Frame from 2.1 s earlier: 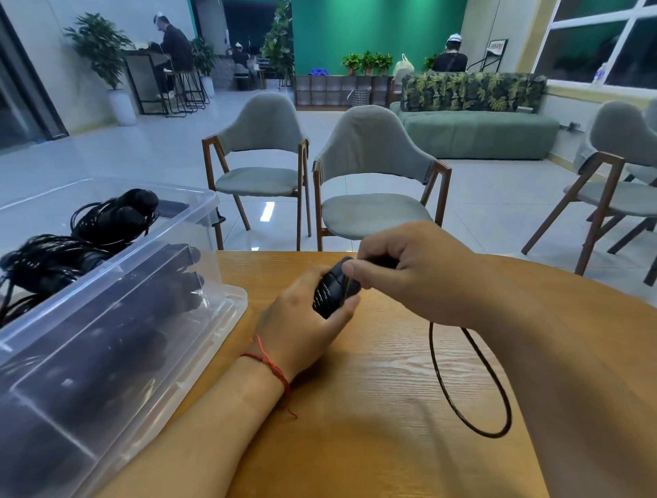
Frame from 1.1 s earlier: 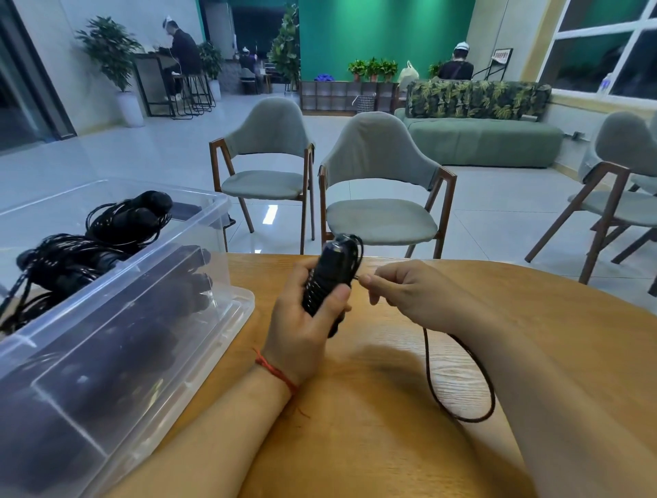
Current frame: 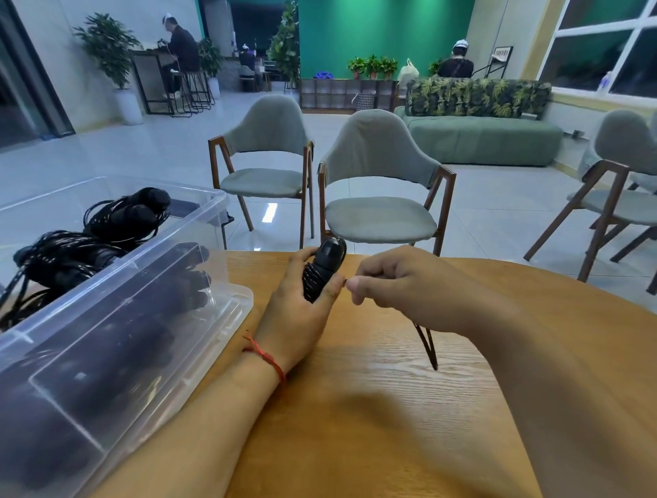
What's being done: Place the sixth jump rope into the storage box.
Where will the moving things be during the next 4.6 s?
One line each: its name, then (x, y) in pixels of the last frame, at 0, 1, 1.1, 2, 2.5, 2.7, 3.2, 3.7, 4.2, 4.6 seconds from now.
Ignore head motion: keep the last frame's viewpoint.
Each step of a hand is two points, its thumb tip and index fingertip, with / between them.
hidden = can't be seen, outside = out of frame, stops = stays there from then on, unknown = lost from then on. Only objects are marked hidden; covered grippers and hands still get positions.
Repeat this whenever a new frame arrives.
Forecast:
black jump rope: (321, 272) (347, 303) (362, 321) (317, 274) (316, 275) (312, 273) (319, 266) (322, 277) (334, 266) (213, 204)
left hand: (336, 273)/(322, 249) (368, 313)/(350, 290) (382, 337)/(370, 305) (306, 259)/(321, 262) (306, 255)/(311, 240) (302, 266)/(310, 242) (324, 270)/(310, 240) (336, 267)/(326, 258) (316, 236)/(325, 244) (159, 138)/(198, 171)
right hand: (349, 276)/(358, 302) (375, 254)/(363, 259) (370, 259)/(362, 261) (360, 271)/(342, 269) (336, 269)/(325, 270) (332, 278)/(324, 263) (342, 270)/(331, 257) (322, 295)/(330, 256) (326, 272)/(334, 248) (196, 214)/(220, 194)

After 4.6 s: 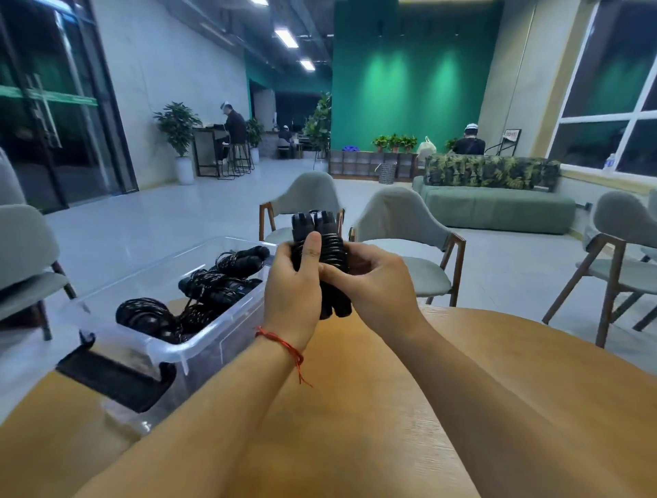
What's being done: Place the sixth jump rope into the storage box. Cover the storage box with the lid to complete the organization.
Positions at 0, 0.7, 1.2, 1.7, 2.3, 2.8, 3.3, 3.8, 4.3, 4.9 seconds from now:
black jump rope: (324, 259) (195, 292) (186, 306) (201, 293) (215, 292) (225, 289) (227, 286) (223, 293) (221, 286) (209, 289)
clear plastic storage box: (185, 323) (185, 323) (185, 323) (185, 323) (185, 323) (185, 323) (185, 323) (185, 323) (185, 323) (201, 344)
left hand: (309, 231)/(315, 243) (129, 301)/(136, 313) (140, 311)/(140, 324) (161, 285)/(165, 295) (228, 296)/(219, 290) (221, 299)/(205, 310) (232, 304)/(215, 290) (224, 317)/(211, 301) (224, 301)/(209, 301) (147, 286)/(130, 272)
right hand: (320, 263)/(326, 254) (174, 288)/(197, 274) (186, 300)/(207, 300) (201, 265)/(223, 273) (217, 292)/(236, 273) (243, 281)/(247, 278) (231, 290)/(233, 262) (224, 307)/(228, 267) (228, 287)/(237, 273) (254, 282)/(295, 282)

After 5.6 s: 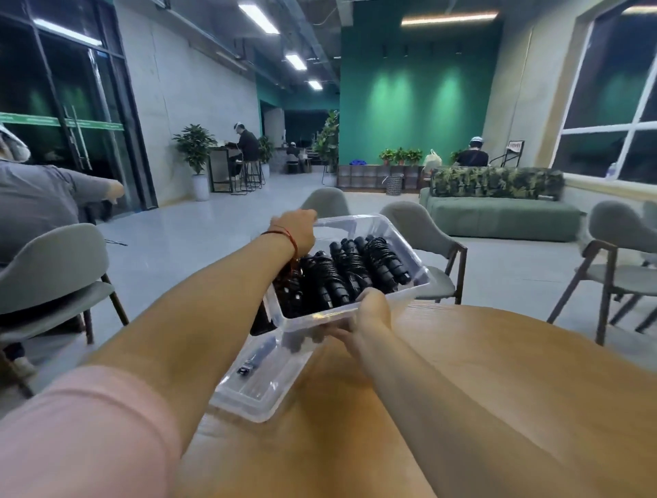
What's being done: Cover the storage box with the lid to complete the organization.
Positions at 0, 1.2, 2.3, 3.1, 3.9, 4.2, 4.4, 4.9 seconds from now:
clear plastic storage box: (337, 282) (432, 335) (408, 338) stops
clear plastic box lid: (265, 368) (265, 368) (235, 345) (379, 181) (414, 229) (411, 279) (409, 280) (398, 280)
left hand: (303, 231)/(314, 223) (380, 288)/(370, 282) (184, 339)/(184, 354) (317, 191)/(302, 187) (362, 232)/(373, 234) (401, 310)/(377, 285) (404, 322)/(382, 288) (383, 320)/(371, 287)
right hand: (348, 304)/(357, 301) (375, 328)/(371, 340) (279, 328)/(272, 334) (425, 157)/(422, 165) (466, 230)/(436, 217) (443, 293)/(448, 297) (442, 290)/(449, 297) (451, 307)/(441, 308)

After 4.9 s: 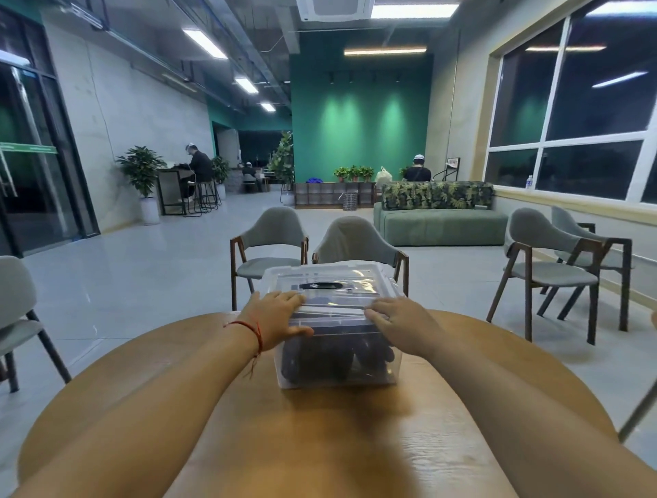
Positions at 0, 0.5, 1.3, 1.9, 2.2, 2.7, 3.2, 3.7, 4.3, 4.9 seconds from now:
left hand: (313, 328)/(304, 299) (246, 268)/(251, 283) (259, 297)/(266, 311) (261, 300)/(263, 306) (261, 303)/(263, 307) (221, 308)/(245, 320) (253, 271)/(274, 287) (243, 267)/(271, 284) (334, 291)/(336, 282) (372, 303)/(363, 291)
right hand: (370, 311)/(365, 312) (372, 282)/(382, 282) (386, 269)/(386, 271) (323, 297)/(341, 284) (321, 292)/(343, 288) (281, 305)/(302, 285) (282, 305)/(303, 285) (283, 304)/(304, 285) (349, 286)/(348, 274) (385, 297)/(396, 312)

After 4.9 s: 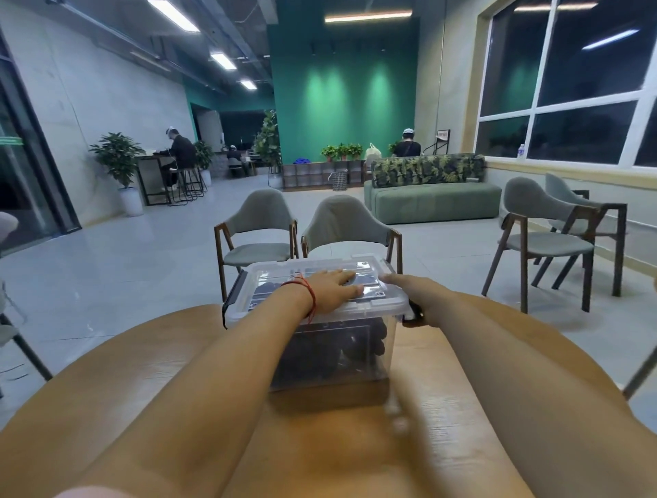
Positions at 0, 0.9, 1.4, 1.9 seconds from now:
clear plastic storage box: (323, 341) (323, 341) (311, 343) (279, 373)
clear plastic box lid: (318, 289) (315, 285) (306, 288) (277, 315)
left hand: (363, 288)/(353, 274) (354, 286)/(347, 277) (330, 284)/(306, 272) (320, 294)/(302, 274)
right hand: (377, 279)/(389, 295) (364, 270)/(380, 257) (372, 267)/(402, 276) (324, 288)/(323, 293)

